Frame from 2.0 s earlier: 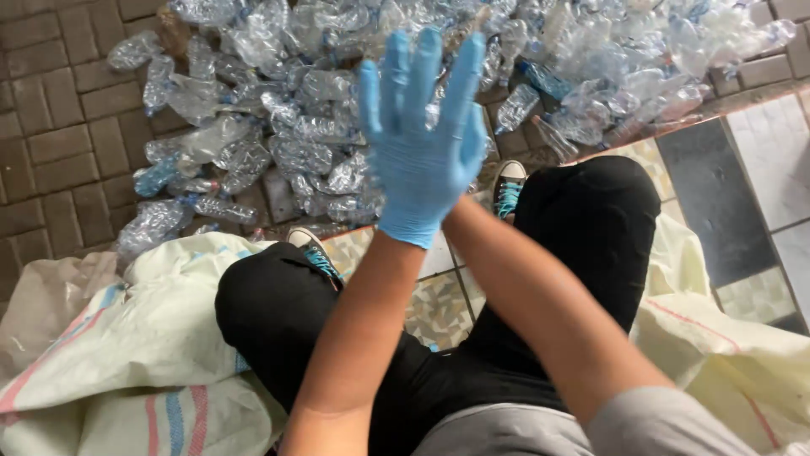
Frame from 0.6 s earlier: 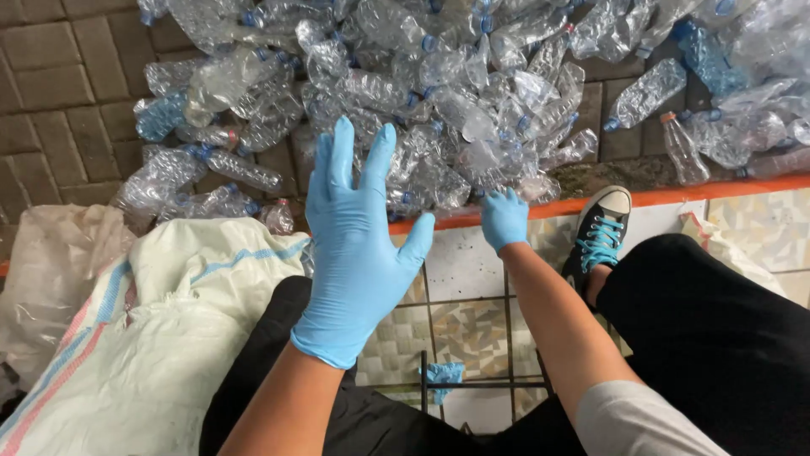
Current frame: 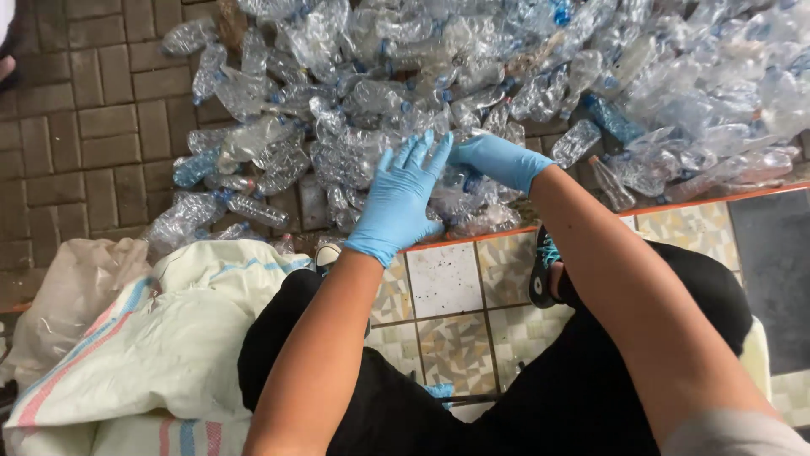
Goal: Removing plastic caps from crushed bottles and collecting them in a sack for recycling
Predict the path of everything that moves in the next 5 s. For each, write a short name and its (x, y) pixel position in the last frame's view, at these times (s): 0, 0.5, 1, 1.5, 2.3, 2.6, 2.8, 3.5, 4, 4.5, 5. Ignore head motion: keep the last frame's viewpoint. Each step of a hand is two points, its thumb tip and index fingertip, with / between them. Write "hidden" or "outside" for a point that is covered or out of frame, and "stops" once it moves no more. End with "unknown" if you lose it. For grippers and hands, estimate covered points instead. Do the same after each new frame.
clear crushed plastic bottle with blue neck ring: (456, 158) (452, 210) (528, 197) (505, 202) (433, 207) (417, 214) (418, 217) (407, 211) (423, 227) (426, 205) (451, 263)
left hand: (443, 230)/(453, 134) (424, 188)/(415, 145) (400, 172)/(355, 145) (404, 182)/(365, 145) (391, 161)/(399, 148) (392, 186)/(398, 147) (400, 194)/(404, 161) (381, 164)/(389, 174) (419, 174)/(424, 178) (416, 170)/(408, 174) (467, 216)/(473, 231)
right hand: (446, 154)/(447, 163) (484, 235)/(488, 191) (555, 182)/(550, 146) (530, 180)/(519, 148) (459, 253)/(452, 238) (452, 240)/(455, 200) (454, 229)/(447, 227) (424, 240)/(441, 247) (433, 288)/(426, 223) (425, 233)/(443, 217) (446, 246)/(422, 190)

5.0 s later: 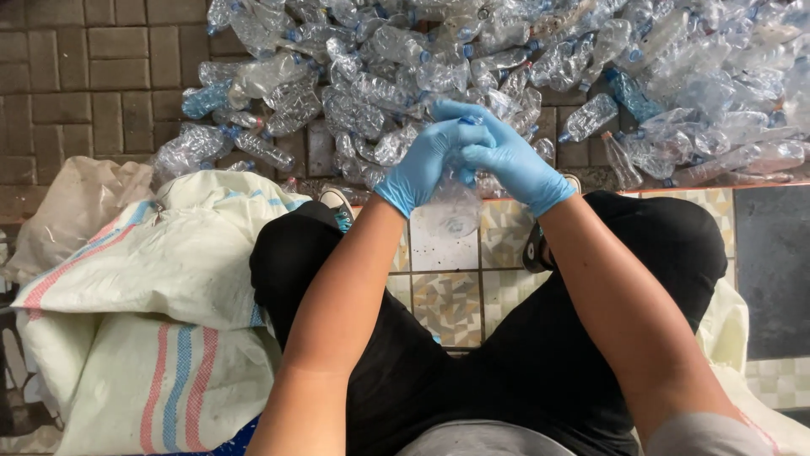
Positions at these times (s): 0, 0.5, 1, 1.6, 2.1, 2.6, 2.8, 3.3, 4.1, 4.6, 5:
clear crushed plastic bottle with blue neck ring: (461, 177) (495, 136) (510, 147) (521, 190) (523, 129) (501, 149) (500, 148) (513, 134) (501, 136) (496, 139) (511, 129)
left hand: (483, 128)/(487, 148) (498, 163)/(483, 112) (490, 189)/(520, 141) (500, 217)/(523, 200) (520, 178)/(494, 117) (479, 136)/(489, 164) (477, 137)/(492, 170) (497, 160)/(480, 94) (462, 114)/(496, 162) (457, 122)/(504, 172) (518, 184)/(493, 106)
right hand: (460, 152)/(440, 105) (505, 88)/(512, 86) (555, 95)/(525, 82) (534, 139)/(527, 138) (552, 68)/(560, 79) (513, 100)/(522, 103) (514, 92)/(520, 100) (521, 73)/(530, 92) (488, 95)/(504, 98) (481, 105)/(503, 107) (515, 74)/(537, 87)

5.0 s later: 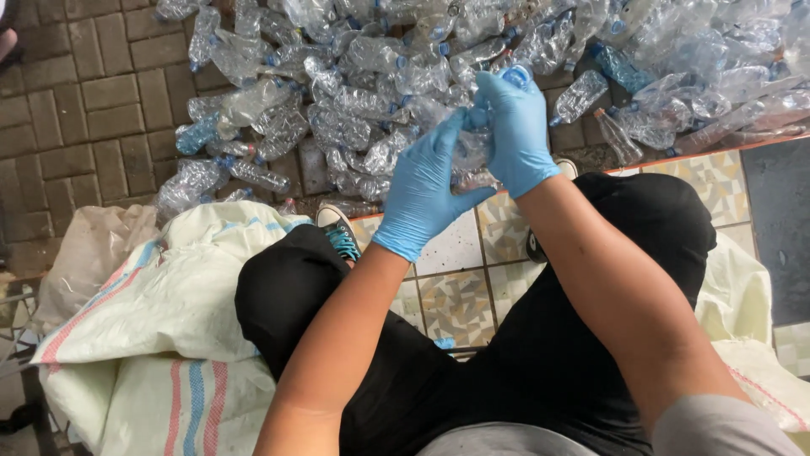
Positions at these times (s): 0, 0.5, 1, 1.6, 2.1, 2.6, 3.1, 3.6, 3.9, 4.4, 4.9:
clear crushed plastic bottle with blue neck ring: (481, 130) (472, 137) (469, 149) (462, 158) (469, 133) (451, 138) (456, 153) (466, 156) (554, 115) outside outside
left hand: (496, 184)/(459, 109) (487, 174)/(455, 131) (452, 156)/(454, 198) (452, 156)/(463, 206) (476, 159)/(455, 128) (467, 152)/(430, 103) (447, 150)/(453, 119) (455, 153)/(470, 122) (466, 160)/(456, 93) (461, 172)/(445, 122) (455, 203)/(447, 144)
right hand: (477, 74)/(501, 85) (456, 96)/(477, 96) (433, 122)/(462, 112) (437, 130)/(455, 111) (460, 68)/(469, 73) (463, 96)/(455, 118) (458, 116)/(455, 128) (473, 120)/(465, 131) (590, 58)/(567, 80) outside outside

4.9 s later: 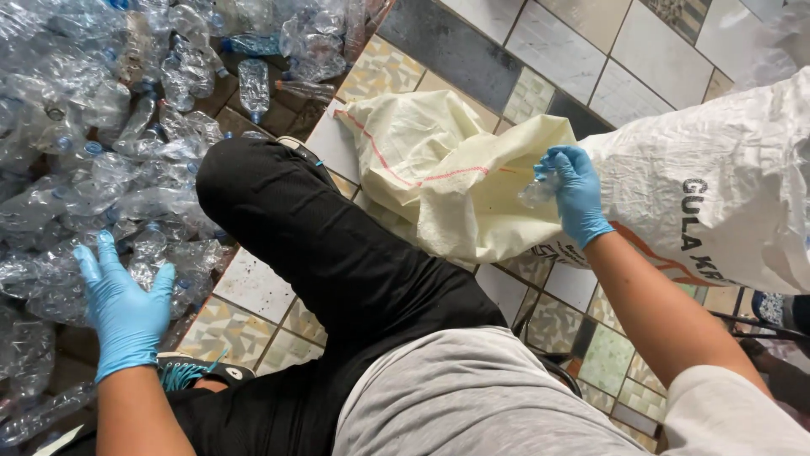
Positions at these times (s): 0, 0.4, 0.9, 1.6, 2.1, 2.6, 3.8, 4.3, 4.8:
clear plastic bottle with blue neck ring: hidden hidden hidden hidden hidden (115, 160) (79, 239) (60, 233) (67, 250)
left hand: (168, 270)/(101, 238) (166, 272)/(100, 240) (156, 283)/(95, 255) (77, 282)/(42, 268) (164, 301)/(137, 283) (117, 293)/(85, 279) outside (40, 199)/(26, 214) (32, 226)/outside
right hand: (553, 156)/(553, 154) (561, 156)/(550, 150) (468, 60)/(417, 12) (37, 170)/(19, 131) (87, 198)/(23, 203) (153, 190)/(133, 181) (140, 247)/(130, 246) (127, 264)/(134, 237) (120, 240)/(111, 243)

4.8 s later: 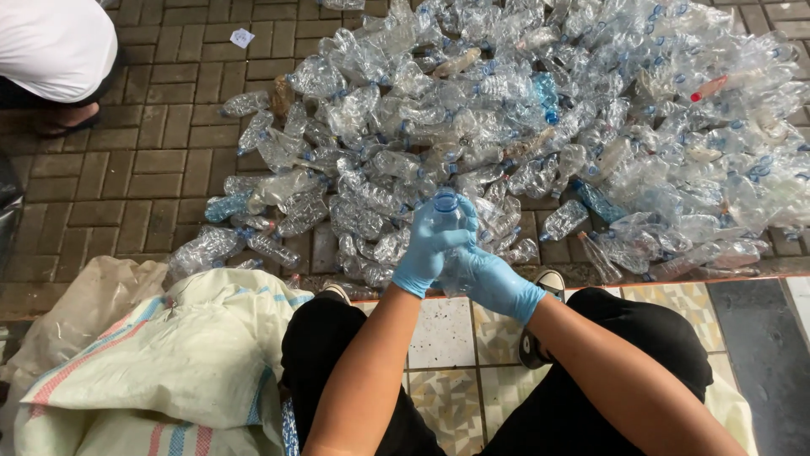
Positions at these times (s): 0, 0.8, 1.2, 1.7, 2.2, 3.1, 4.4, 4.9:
clear plastic bottle with blue neck ring: (452, 243) (442, 226) (444, 229) (465, 258) (439, 221) (444, 229) (507, 214) (497, 243)
left hand: (477, 233)/(466, 206) (458, 201)/(447, 202) (456, 209)/(451, 191) (489, 246)/(483, 222) (451, 195)/(438, 189) (455, 200)/(440, 197) (493, 272)/(468, 196) (497, 293)/(502, 278)
right hand: (461, 255)/(455, 251) (432, 264)/(456, 252) (426, 267)/(432, 223) (443, 307)/(451, 287) (431, 254)/(452, 248) (448, 254)/(455, 242) (503, 182)/(527, 176) (505, 242)/(500, 223)

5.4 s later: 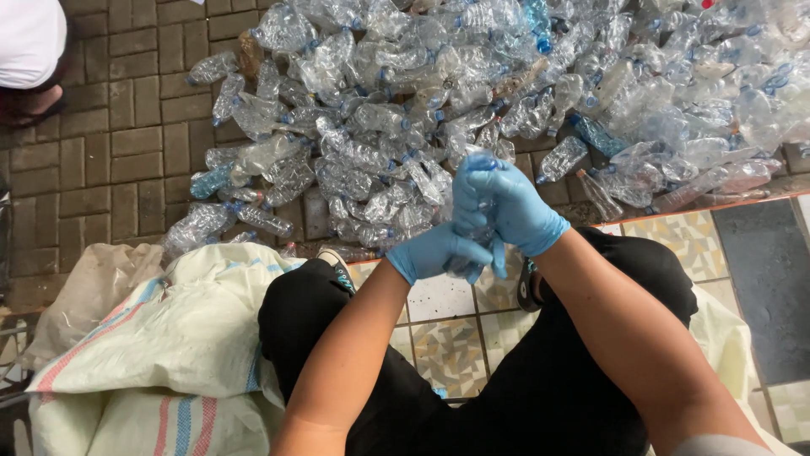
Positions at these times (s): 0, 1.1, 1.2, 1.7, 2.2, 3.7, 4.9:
clear plastic bottle with blue neck ring: (475, 213) (485, 173) (484, 173) (476, 170) (480, 172) outside (760, 417)
pale yellow woven sack with thin red stripe: (728, 355) (728, 355) (728, 355) (728, 355) (728, 355) (728, 355) (697, 417)
left hand: (495, 260)/(493, 251) (482, 216)/(467, 196) (480, 210)/(469, 198) (476, 213)/(453, 188) (465, 201)/(463, 200) (435, 274)/(429, 258) (668, 421)/(700, 408)
right hand: (468, 171)/(476, 191) (495, 126)/(493, 141) (493, 130)/(490, 144) (490, 123)/(483, 136) (498, 122)/(486, 139) outside (800, 397)/(786, 389)

